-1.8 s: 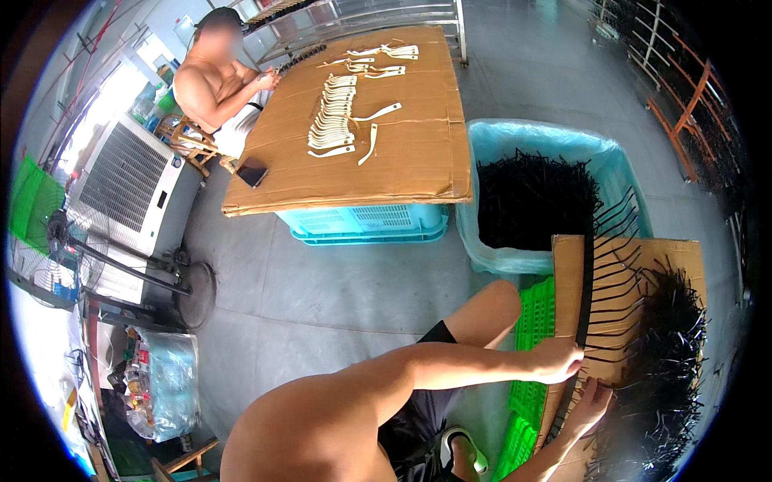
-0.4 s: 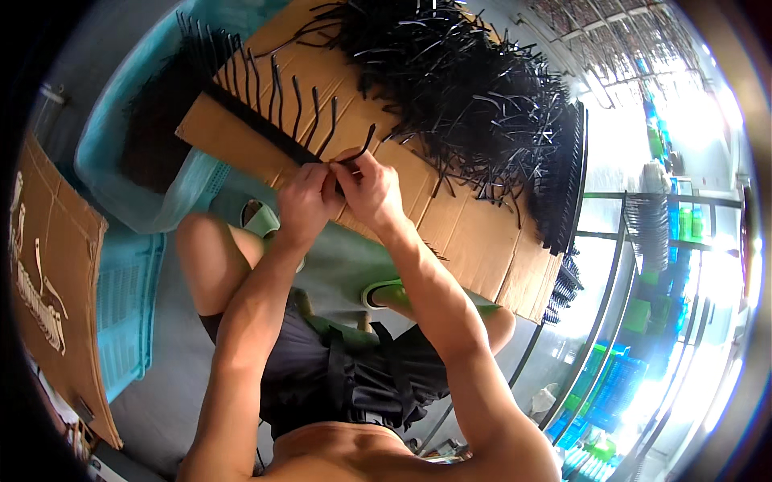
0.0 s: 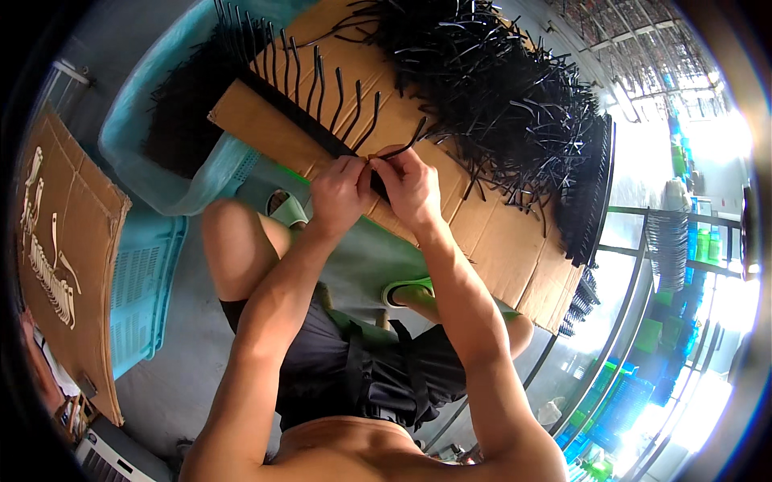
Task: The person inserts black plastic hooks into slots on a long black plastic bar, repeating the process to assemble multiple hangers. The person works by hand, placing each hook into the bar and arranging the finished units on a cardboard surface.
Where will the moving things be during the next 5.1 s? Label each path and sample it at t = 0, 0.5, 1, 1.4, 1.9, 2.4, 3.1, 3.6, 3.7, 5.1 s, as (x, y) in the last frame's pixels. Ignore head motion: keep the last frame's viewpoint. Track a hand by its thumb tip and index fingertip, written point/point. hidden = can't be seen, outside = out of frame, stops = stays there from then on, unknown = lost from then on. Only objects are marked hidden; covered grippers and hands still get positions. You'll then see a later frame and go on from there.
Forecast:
long black slotted bar: (338, 149) (334, 147) (325, 149) (317, 129) (316, 124) (314, 124) (292, 144) (299, 149) (295, 148) (300, 129)
curved black plastic hook: (404, 145) (403, 148) (391, 137) (382, 129) (389, 122) (389, 123) (349, 143) (351, 135) (351, 132) (374, 119)
curved black plastic hook: hidden hidden hidden hidden hidden hidden (399, 128) (389, 137) (383, 141) (403, 131)
left hand: (364, 167)/(363, 165) (364, 166)/(362, 166) (350, 163)/(343, 161) (373, 171)/(364, 158) (375, 164)/(365, 154) (372, 162)/(363, 156) (336, 163)/(327, 158) (338, 174)/(334, 172) (336, 176)/(334, 172) (357, 166)/(350, 163)
right hand: (379, 161)/(383, 156) (379, 160)/(382, 153) (445, 131)/(446, 122) (441, 133)/(445, 118) (438, 137)/(447, 133) (435, 140)/(443, 136) (394, 125)/(385, 130) (356, 149)/(359, 152) (351, 154)/(354, 154) (366, 147)/(367, 141)

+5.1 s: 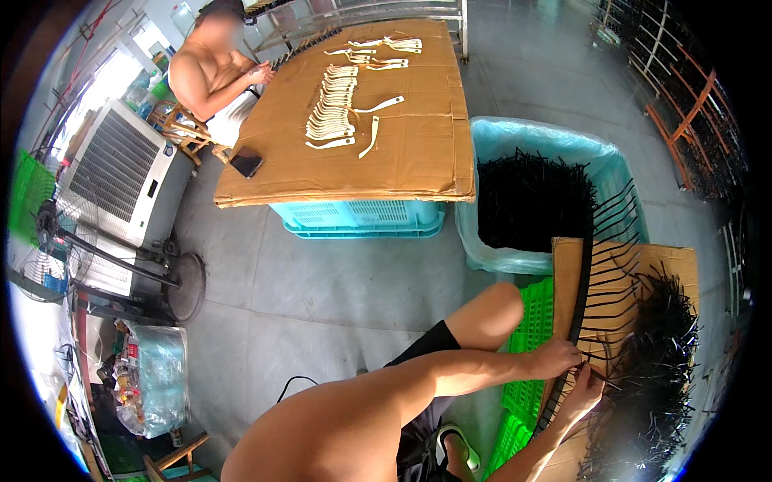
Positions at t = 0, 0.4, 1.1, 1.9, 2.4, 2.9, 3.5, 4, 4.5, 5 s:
long black slotted bar: (578, 316) (578, 317) (586, 338) (586, 344) (584, 352) (577, 343) stops
curved black plastic hook: (604, 358) (603, 358) (602, 356) (604, 364) (599, 374) (602, 368) (605, 362) stops
curved black plastic hook: (607, 380) (601, 381) (597, 380) (599, 391) (600, 400) (673, 384) (670, 379) (634, 403) (627, 415) (615, 391)
left hand: (570, 367)/(571, 362) (568, 367)/(570, 362) (571, 364)/(576, 361) (571, 370)/(576, 368) (565, 378)/(569, 371) (572, 386)/(571, 377) (579, 381)/(577, 373) (578, 384)/(575, 375) (572, 379)/(568, 378) (572, 383)/(572, 375)
right hand: (589, 366)/(590, 363) (588, 368)/(586, 368) (587, 370)/(587, 369) (587, 378)/(588, 377) (595, 389)/(591, 390) (677, 386)/(666, 385) (643, 382)/(636, 381) (619, 402)/(619, 403) (601, 420)/(606, 416) (604, 383)/(600, 385)

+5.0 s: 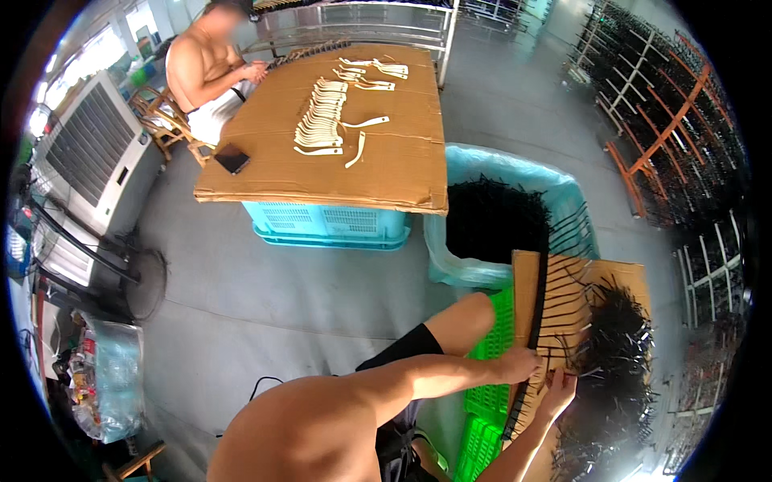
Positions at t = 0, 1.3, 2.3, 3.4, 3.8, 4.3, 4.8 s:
long black slotted bar: (536, 328) (545, 307) (545, 307) (540, 311) (550, 314) (564, 330) (562, 322)
curved black plastic hook: (575, 375) (557, 373) (563, 373) (559, 378) (547, 363) (545, 369) (546, 354)
left hand: (532, 372)/(531, 365) (435, 180)/(453, 187) (537, 316)/(533, 319) (529, 373)/(527, 370) (514, 373)/(515, 369) (524, 367)/(523, 363) (527, 366)/(527, 360)
right hand: (564, 368)/(560, 371) (546, 365)/(544, 367) (553, 365)/(548, 367) (550, 369)/(545, 371) (532, 367)/(535, 367) (568, 373)/(569, 368) (557, 365)/(558, 367)

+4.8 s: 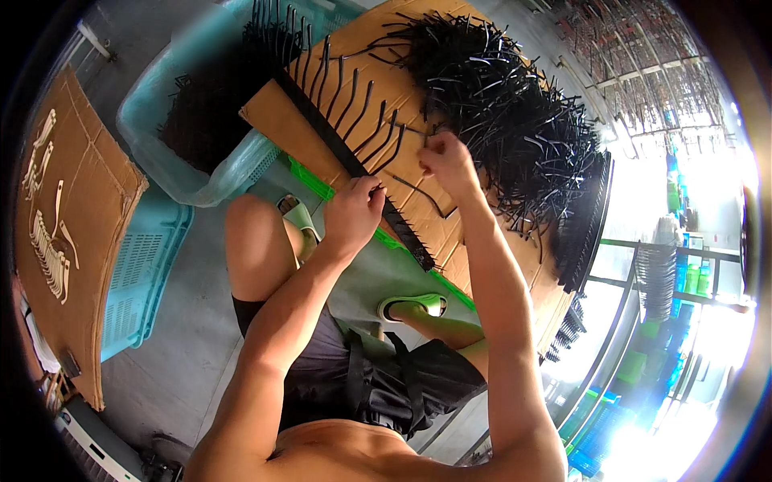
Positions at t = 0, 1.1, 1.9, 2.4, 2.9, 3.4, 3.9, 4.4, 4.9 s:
long black slotted bar: (335, 145) (327, 152) (337, 153) (358, 157) (300, 136) (308, 134) (340, 144) (349, 152) (353, 157)
curved black plastic hook: (390, 158) (394, 161) (404, 170) (393, 164) hidden hidden hidden hidden hidden
curved black plastic hook: (426, 136) (423, 175) (430, 190) (414, 186) (421, 162) (430, 158) (413, 170) (410, 170) (414, 181)
curved black plastic hook: hidden hidden hidden hidden hidden hidden (464, 198) (431, 190) (448, 200)
left hand: (383, 189)/(375, 184) (378, 192)/(377, 188) (388, 204)/(387, 198) (383, 201)/(381, 195) (404, 195)/(398, 187) (409, 192)/(403, 185) (397, 201)/(391, 195) (390, 200)/(389, 195) (398, 211)/(396, 207)
right hand: (418, 153)/(423, 151) (397, 186)/(398, 182) (418, 189)/(418, 190) (405, 196)/(409, 188) (481, 182)/(477, 168) (468, 209)/(477, 206) (447, 202)/(445, 197) (407, 200)/(410, 191) (424, 204)/(422, 203)

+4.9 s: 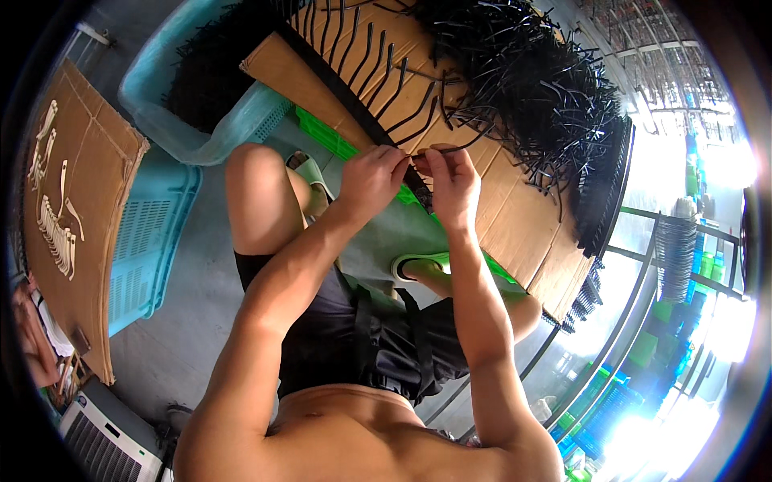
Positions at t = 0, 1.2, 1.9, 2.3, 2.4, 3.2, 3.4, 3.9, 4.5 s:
long black slotted bar: (341, 93) (358, 70) (340, 74) (332, 69) (333, 69) (348, 123) (343, 118) (343, 121) (338, 114)
curved black plastic hook: (458, 147) (457, 126) (437, 131) (441, 128) (440, 129) (439, 167) (440, 169) (432, 162) (431, 160)
curved black plastic hook: hidden hidden hidden hidden hidden (489, 166) (484, 158) (474, 184) (464, 185)
left hand: (405, 161)/(402, 156) (432, 161)/(426, 152) (420, 164)/(413, 159) (421, 164)/(413, 157) (420, 165)/(411, 158) (417, 195)/(408, 187) (422, 201)/(414, 192) (415, 195)/(411, 189) (408, 194)/(407, 190)
right hand: (433, 152)/(430, 152) (431, 75)/(432, 71) (467, 93)/(478, 92) (488, 100)/(489, 93) (492, 110)/(495, 108) (493, 174)/(488, 162) (496, 168)/(486, 160) (455, 186)/(453, 186) (427, 186)/(431, 184)

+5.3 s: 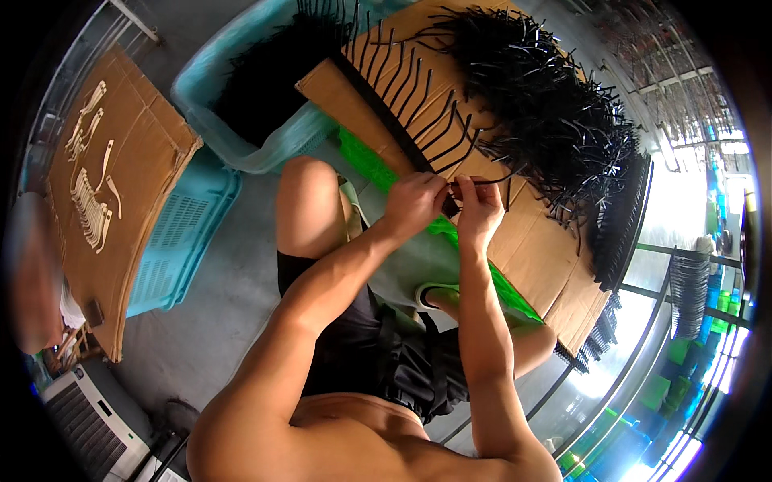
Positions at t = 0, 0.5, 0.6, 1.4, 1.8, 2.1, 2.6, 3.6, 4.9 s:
long black slotted bar: (375, 104) (392, 100) (396, 104) (396, 129) (396, 128) (397, 126) (396, 124) (399, 127) (474, 209)
curved black plastic hook: (458, 159) (482, 162) (484, 162) hidden hidden hidden hidden hidden hidden
curved black plastic hook: (485, 182) (493, 176) (499, 176) (495, 204) (492, 197) (490, 194) (481, 188) (480, 179) hidden
curved black plastic hook: hidden hidden hidden (527, 207) (525, 219) (516, 220) (491, 203) (487, 195) hidden
curved black plastic hook: hidden hidden hidden hidden hidden hidden (530, 201) (519, 223) hidden
left hand: (445, 189)/(441, 188) (462, 195)/(457, 190) (465, 194)/(458, 189) (474, 231)/(468, 225) (471, 225)/(465, 221) (471, 223)/(466, 220) (466, 219)/(459, 216) (471, 223)/(469, 219) (387, 128)/(383, 106)
right hand: (464, 176)/(465, 177) (474, 175)/(479, 174) (479, 182)/(479, 176) (522, 220)/(531, 209) (507, 221)/(505, 218) (495, 220)/(497, 218) (484, 220)/(488, 202) (498, 224)/(497, 221) (548, 315)/(548, 314)

